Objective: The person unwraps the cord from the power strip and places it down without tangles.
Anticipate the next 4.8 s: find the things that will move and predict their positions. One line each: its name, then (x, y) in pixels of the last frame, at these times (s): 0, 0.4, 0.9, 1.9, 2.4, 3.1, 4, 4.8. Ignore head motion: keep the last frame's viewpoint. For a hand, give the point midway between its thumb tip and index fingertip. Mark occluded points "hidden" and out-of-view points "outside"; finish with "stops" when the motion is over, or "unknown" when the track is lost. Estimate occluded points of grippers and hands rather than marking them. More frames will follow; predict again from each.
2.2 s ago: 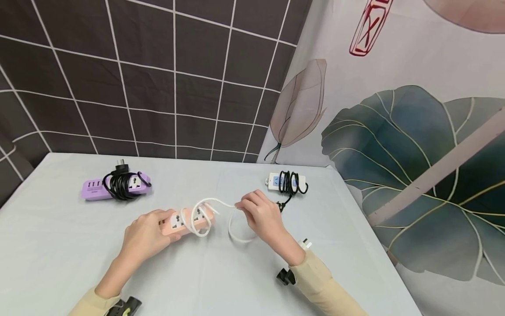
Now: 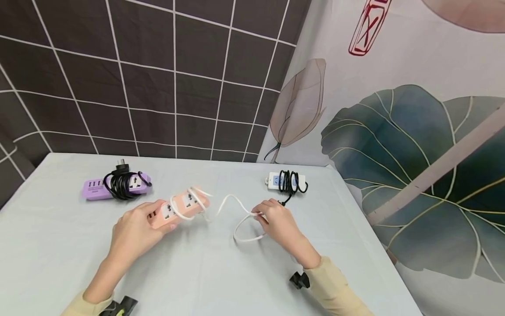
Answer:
pink power strip with white cord: (174, 211) (176, 211) (178, 214) (178, 212) (180, 214) (181, 221) (177, 220) (169, 215)
right hand: (257, 216) (243, 213) (213, 225) (232, 215) (234, 210) (236, 199) (252, 210) (262, 228)

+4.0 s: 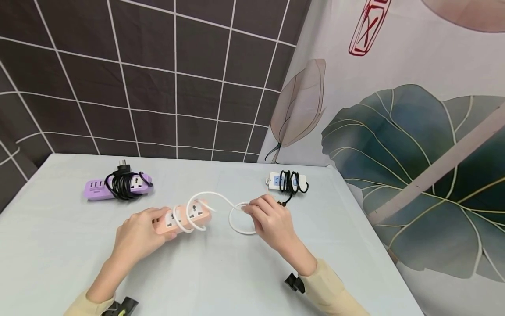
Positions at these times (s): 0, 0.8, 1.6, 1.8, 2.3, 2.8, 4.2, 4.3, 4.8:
pink power strip with white cord: (178, 220) (170, 215) (165, 210) (165, 208) (169, 208) (178, 214) (184, 216) stops
left hand: (173, 222) (166, 218) (162, 215) (162, 214) (166, 213) (174, 217) (181, 218) stops
right hand: (252, 209) (263, 227) (256, 238) (253, 236) (246, 226) (238, 217) (231, 205) (230, 204) (224, 213)

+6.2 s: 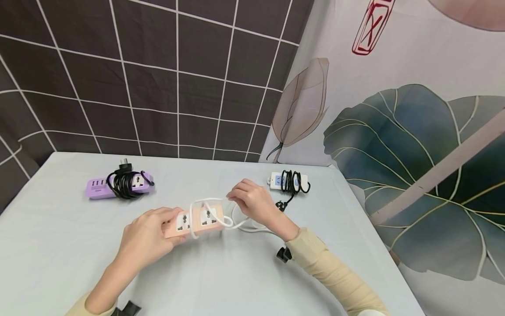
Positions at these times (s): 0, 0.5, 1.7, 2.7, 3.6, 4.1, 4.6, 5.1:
pink power strip with white cord: (188, 221) (186, 224) (180, 222) (171, 214) (173, 210) (176, 216) (172, 224) (161, 228)
left hand: (185, 225) (183, 227) (177, 224) (170, 216) (173, 213) (175, 217) (173, 227) (160, 231)
right hand: (232, 198) (236, 195) (246, 210) (255, 229) (256, 215) (249, 204) (258, 187) (271, 188)

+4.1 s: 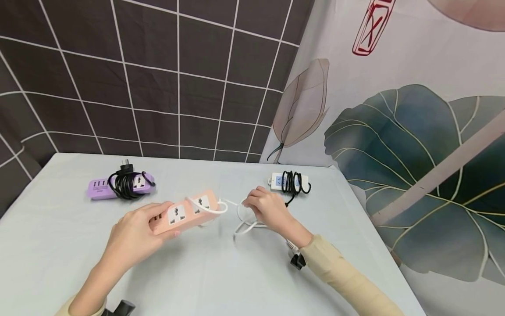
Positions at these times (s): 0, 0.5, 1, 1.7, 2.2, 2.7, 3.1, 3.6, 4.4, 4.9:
pink power strip with white cord: (177, 216) (173, 224) (162, 228) (123, 233) (110, 237) (102, 236) (99, 236) (93, 237) stops
left hand: (176, 217) (173, 227) (161, 231) (120, 234) (106, 237) (99, 236) (95, 236) (87, 236) (80, 207) (92, 187)
right hand: (249, 205) (258, 187) (271, 188) (263, 225) (252, 235) (239, 240) (224, 240) (214, 238) (212, 216) (193, 189)

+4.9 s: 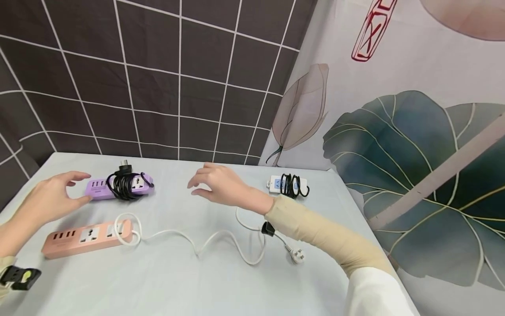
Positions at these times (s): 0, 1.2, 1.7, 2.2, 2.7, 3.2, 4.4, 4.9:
purple power strip with black cord: (120, 186) (121, 185) (123, 185) (128, 189) (134, 191) stops
left hand: (90, 187) (105, 189) (106, 189) (113, 191) (120, 194) stops
right hand: (192, 191) (151, 155) (152, 159) (154, 161) (147, 167) (135, 169) (132, 182) (138, 175)

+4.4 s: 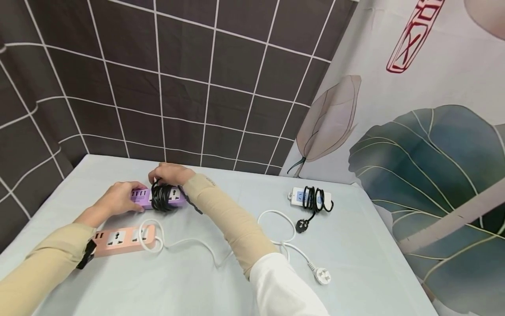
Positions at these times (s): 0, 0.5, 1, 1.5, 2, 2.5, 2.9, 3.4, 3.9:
right hand: (158, 186) (164, 180) (169, 177) (171, 181) (180, 187) (185, 191) (184, 195) (194, 203) (205, 196)

